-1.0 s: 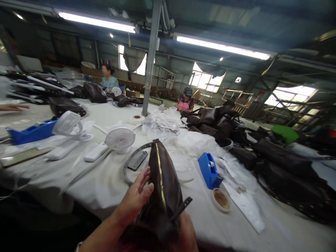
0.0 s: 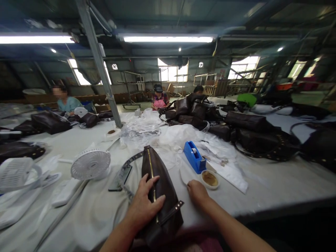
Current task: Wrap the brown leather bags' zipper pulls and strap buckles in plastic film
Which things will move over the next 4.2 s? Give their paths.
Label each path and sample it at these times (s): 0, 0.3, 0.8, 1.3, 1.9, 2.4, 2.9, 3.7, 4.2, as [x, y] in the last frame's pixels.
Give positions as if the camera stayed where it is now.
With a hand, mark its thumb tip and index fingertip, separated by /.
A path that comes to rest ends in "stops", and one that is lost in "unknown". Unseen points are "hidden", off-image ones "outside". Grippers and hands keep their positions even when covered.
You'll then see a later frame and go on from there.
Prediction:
brown leather bag with gold zipper: [159, 193] [159, 192] [152, 191] [150, 193] [150, 193] [147, 194] [147, 194] [140, 200] [146, 200]
narrow plastic film strip: [184, 175] [184, 166] [156, 186] [160, 188] [164, 185] [160, 176] [167, 169] hidden hidden
left hand: [160, 195]/[157, 178] [160, 189]/[158, 177] [159, 185]/[161, 190] [167, 200]/[170, 208] [166, 198]/[169, 207] [160, 191]/[166, 186] unknown
right hand: [185, 185]/[188, 187] [186, 174]/[186, 182] [167, 200]/[165, 206] [156, 184]/[151, 181] [167, 172]/[164, 180] [159, 201]/[155, 184] [169, 183]/[167, 179] [160, 205]/[163, 204] [157, 191]/[160, 198]

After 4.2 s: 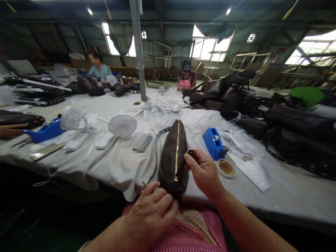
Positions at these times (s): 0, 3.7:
right hand: [185, 154]/[186, 161] [207, 171]/[204, 172]

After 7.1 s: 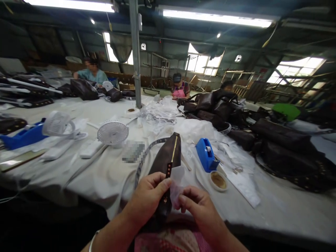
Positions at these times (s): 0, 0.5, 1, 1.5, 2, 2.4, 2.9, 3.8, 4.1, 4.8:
brown leather bag with gold zipper: [165, 169] [161, 166] [163, 167] [161, 168] [157, 168] [153, 170] [152, 170] [151, 170] [151, 171] [153, 173]
translucent plastic film piece: [177, 185] [164, 183] [171, 190] [187, 157] [185, 158] [189, 158] [188, 161] [186, 166] [178, 165] [169, 180]
left hand: [174, 179]/[172, 189] [167, 180]/[170, 187] [171, 180]/[173, 187] [172, 183]/[174, 193] [167, 184]/[172, 189] [165, 189]/[169, 194] [164, 189]/[167, 194] [162, 187]/[166, 194] [163, 189]/[168, 194] [149, 210]/[153, 202]
right hand: [178, 195]/[178, 203] [170, 194]/[169, 200] [172, 196]/[174, 204] [183, 162]/[184, 167] [177, 170]/[178, 174] [180, 171]/[181, 174] [177, 175]/[178, 179] [173, 178]/[174, 181] [170, 180]/[170, 179] [160, 199]/[159, 202]

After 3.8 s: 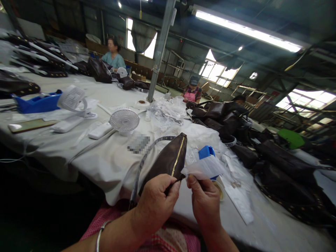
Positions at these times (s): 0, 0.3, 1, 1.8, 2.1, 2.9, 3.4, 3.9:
brown leather bag with gold zipper: [168, 165] [168, 165] [169, 167] [178, 166] [179, 166] [182, 164] [177, 164] [175, 168]
translucent plastic film piece: [203, 168] [195, 166] [186, 178] [175, 176] [176, 175] [183, 171] [175, 179] [166, 187]
left hand: [178, 183]/[180, 190] [179, 185]/[182, 191] [163, 202]/[167, 195] [177, 183]/[178, 189] [178, 179]/[176, 182] [190, 184]/[203, 173] [159, 186]/[159, 195] [166, 188]/[158, 188]
right hand: [189, 177]/[188, 180] [186, 178]/[184, 177] [175, 194]/[174, 196] [179, 196]/[174, 199] [181, 198]/[176, 201] [172, 192]/[167, 194] [170, 192]/[166, 194] [174, 195]/[171, 188]

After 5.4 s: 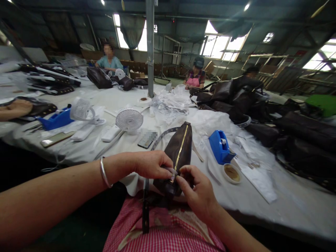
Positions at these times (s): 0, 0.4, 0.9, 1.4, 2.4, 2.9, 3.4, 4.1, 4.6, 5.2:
brown leather bag with gold zipper: [177, 154] [178, 154] [176, 154] [181, 155] [202, 156] [202, 155] [197, 155] [195, 154] [199, 153] [201, 153]
translucent plastic film piece: [172, 173] [172, 173] [170, 176] [174, 172] [207, 172] [207, 172] [206, 174] [208, 174] [210, 172] [211, 171]
piece of clear tape: hidden hidden hidden hidden hidden [235, 148] [237, 161] [209, 172] [210, 171] [215, 172]
left hand: [170, 179]/[167, 181] [169, 177]/[166, 181] [172, 176]/[165, 181] [177, 171]/[170, 177] [214, 171]/[203, 182] [213, 170]/[204, 182] [206, 173]/[203, 183] [205, 178]/[206, 187] [209, 179]/[211, 179] [209, 168]/[207, 178]
right hand: [178, 177]/[178, 175] [178, 177]/[174, 182] [177, 191]/[168, 179] [234, 154]/[230, 151] unknown

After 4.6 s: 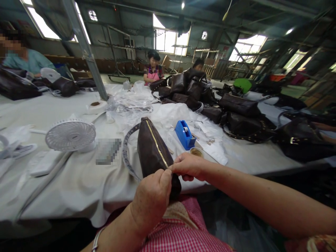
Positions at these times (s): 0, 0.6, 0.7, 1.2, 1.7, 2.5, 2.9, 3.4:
brown leather bag with gold zipper: [155, 154] [156, 155] [156, 155] [155, 154] [151, 153] [147, 160] [143, 161] [142, 158]
translucent plastic film piece: [169, 170] [168, 170] [169, 169] [169, 169] [166, 168] [163, 170] [160, 171] hidden
left hand: [168, 178]/[171, 176] [167, 167]/[166, 178] [167, 166]/[166, 178] [167, 167]/[166, 174] [164, 170]/[161, 171] [161, 170]/[157, 171] [159, 170]/[157, 172] [157, 170]/[157, 174]
right hand: [170, 170]/[177, 174] [174, 169]/[175, 174] [174, 169]/[173, 170] [171, 174]/[170, 167] [164, 174]/[165, 169] [170, 170]/[165, 174] [161, 174]/[156, 179] [150, 188]/[155, 177]

